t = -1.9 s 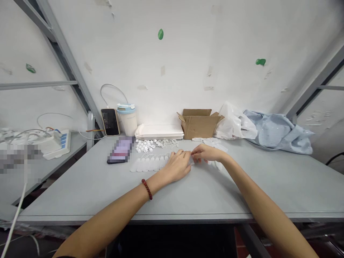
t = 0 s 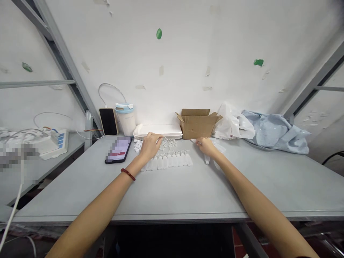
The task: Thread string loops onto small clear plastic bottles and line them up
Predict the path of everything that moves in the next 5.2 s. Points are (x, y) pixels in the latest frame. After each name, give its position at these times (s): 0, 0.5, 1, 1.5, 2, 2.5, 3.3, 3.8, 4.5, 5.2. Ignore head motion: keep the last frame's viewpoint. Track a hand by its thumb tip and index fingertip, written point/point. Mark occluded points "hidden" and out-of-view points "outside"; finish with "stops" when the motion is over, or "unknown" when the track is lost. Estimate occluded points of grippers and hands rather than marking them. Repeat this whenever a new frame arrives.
small clear plastic bottle: (195, 140) (194, 138) (177, 146) (178, 146) (180, 146) (179, 146) (183, 147) (190, 150) (194, 158) (193, 156)
thin white string loop: hidden (160, 140) (171, 143) (173, 143) (176, 142) (178, 140) (184, 134) (190, 136) hidden hidden
left hand: (161, 139)/(164, 139) (160, 139)/(163, 138) (169, 144)/(172, 146) (173, 145)/(176, 145) (175, 145)/(179, 144) (174, 146)/(178, 143) (181, 151)/(182, 140) (193, 155)/(194, 144) (196, 164)/(194, 154) (196, 161)/(192, 154)
right hand: (200, 145)/(195, 145) (199, 142)/(194, 142) (180, 150)/(177, 145) (182, 150)/(177, 147) (181, 150)/(177, 144) (180, 150)/(178, 142) (181, 147)/(184, 144) (189, 146)/(191, 146) (197, 155)/(194, 157) (199, 154)/(195, 156)

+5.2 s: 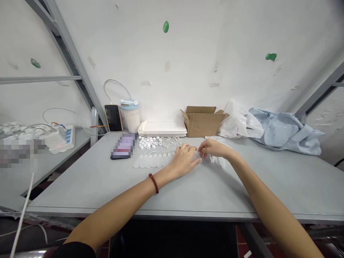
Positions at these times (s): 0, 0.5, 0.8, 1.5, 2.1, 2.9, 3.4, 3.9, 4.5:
small clear plastic bottle: hidden (209, 139) (210, 139) (207, 139) (206, 139) (190, 134) (191, 139) stops
thin white string loop: hidden hidden hidden (169, 136) (169, 135) (179, 138) (182, 137) (176, 138) (176, 136)
left hand: (201, 159)/(197, 152) (166, 143)/(171, 144) (167, 147)/(172, 149) (164, 137)/(172, 133) (166, 136)/(169, 132) (176, 142)/(180, 137) (178, 142)/(182, 136) (172, 136)/(175, 132) (173, 136)/(173, 131)
right hand: (204, 153)/(199, 155) (212, 139)/(206, 139) (214, 139)/(209, 137) (204, 139)/(208, 147) (204, 137)/(209, 148) (187, 144)/(187, 137) (192, 140)/(191, 142) (194, 139)/(193, 141) (193, 139)/(188, 138)

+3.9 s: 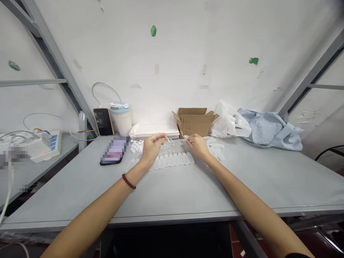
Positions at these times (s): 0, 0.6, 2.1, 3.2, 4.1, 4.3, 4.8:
small clear plastic bottle: (187, 138) (184, 139) (176, 145) (186, 144) (197, 155) (197, 157) (196, 158)
thin white string loop: (168, 140) (168, 138) (172, 142) (185, 131) hidden hidden hidden
left hand: (164, 138)/(166, 134) (165, 139)/(165, 133) (174, 145)/(172, 137) (187, 150)/(189, 139) (201, 160)/(198, 152) (199, 162)/(198, 154) (198, 163)/(195, 154)
right hand: (187, 140)/(186, 142) (184, 140)/(181, 140) (176, 148)/(178, 145) (183, 137)/(186, 139) (198, 147)/(197, 151) stops

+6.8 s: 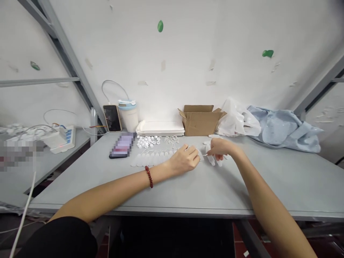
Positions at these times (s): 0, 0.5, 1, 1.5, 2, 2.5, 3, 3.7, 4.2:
small clear plastic bottle: (207, 145) (207, 147) (181, 145) (181, 145) (181, 146) (178, 145) (179, 146) (180, 145) (184, 142)
thin white string loop: hidden (171, 143) (174, 144) (175, 143) (175, 144) (173, 141) (176, 142) (177, 140) (186, 128)
left hand: (195, 155)/(193, 160) (170, 144)/(170, 146) (173, 145)/(173, 148) (174, 145)/(178, 144) (176, 145)/(177, 144) (176, 145)/(176, 144) (179, 146)/(178, 147) (178, 145)/(179, 150) (186, 150)/(187, 137)
right hand: (209, 156)/(215, 157) (204, 146)/(214, 150) (184, 145)/(186, 143) (182, 148)/(184, 146) (184, 148)/(184, 146) (181, 149)/(184, 148) (179, 150)/(180, 147) (179, 148)/(178, 144) (184, 138)/(181, 138)

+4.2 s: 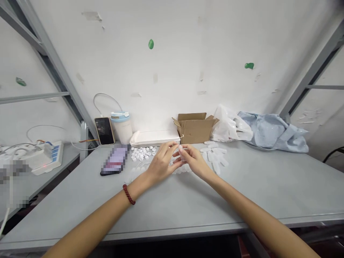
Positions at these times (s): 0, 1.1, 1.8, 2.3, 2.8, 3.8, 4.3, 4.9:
small clear plastic bottle: (180, 153) (205, 163) (202, 165) stops
small clear plastic bottle: hidden hidden hidden (202, 144) (191, 148) (174, 157) stops
thin white string loop: hidden hidden hidden (176, 147) (167, 141) (168, 154) (167, 149) (165, 148)
left hand: (183, 161)/(182, 147) (206, 169)/(205, 161) (195, 158)/(195, 154) (173, 150)/(176, 153) (166, 138)/(168, 140) (169, 156)/(167, 163) (168, 154)/(165, 160) (170, 153)/(171, 156)
right hand: (180, 148)/(177, 149) (205, 156)/(202, 157) (203, 153)/(201, 154) (200, 145)/(198, 147) (190, 150)/(187, 151) (176, 163)/(173, 154) (175, 164)/(171, 157) (174, 163)/(171, 157)

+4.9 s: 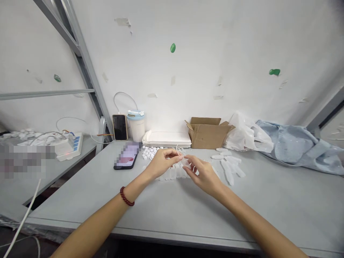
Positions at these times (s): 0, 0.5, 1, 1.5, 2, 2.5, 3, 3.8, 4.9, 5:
small clear plastic bottle: (184, 162) (178, 180) (177, 184) (179, 190) (142, 199) (141, 199) (153, 216) (149, 195) (146, 195) (146, 195)
thin white string loop: (178, 150) (174, 170) (174, 178) (162, 180) (151, 183) hidden hidden (156, 181) stops
left hand: (183, 156)/(184, 159) (177, 179)/(177, 179) (171, 184)/(174, 183) (177, 199)/(183, 184) (138, 208)/(147, 192) (138, 206)/(147, 193) (148, 229)/(161, 212) (146, 202)/(154, 190) (149, 205)/(154, 188) (148, 206)/(153, 188)
right hand: (186, 167)/(184, 160) (178, 186)/(174, 181) (179, 192)/(176, 179) (178, 190)/(174, 183) (176, 193)/(173, 188) (176, 193)/(174, 189) (178, 190)/(175, 187) stops

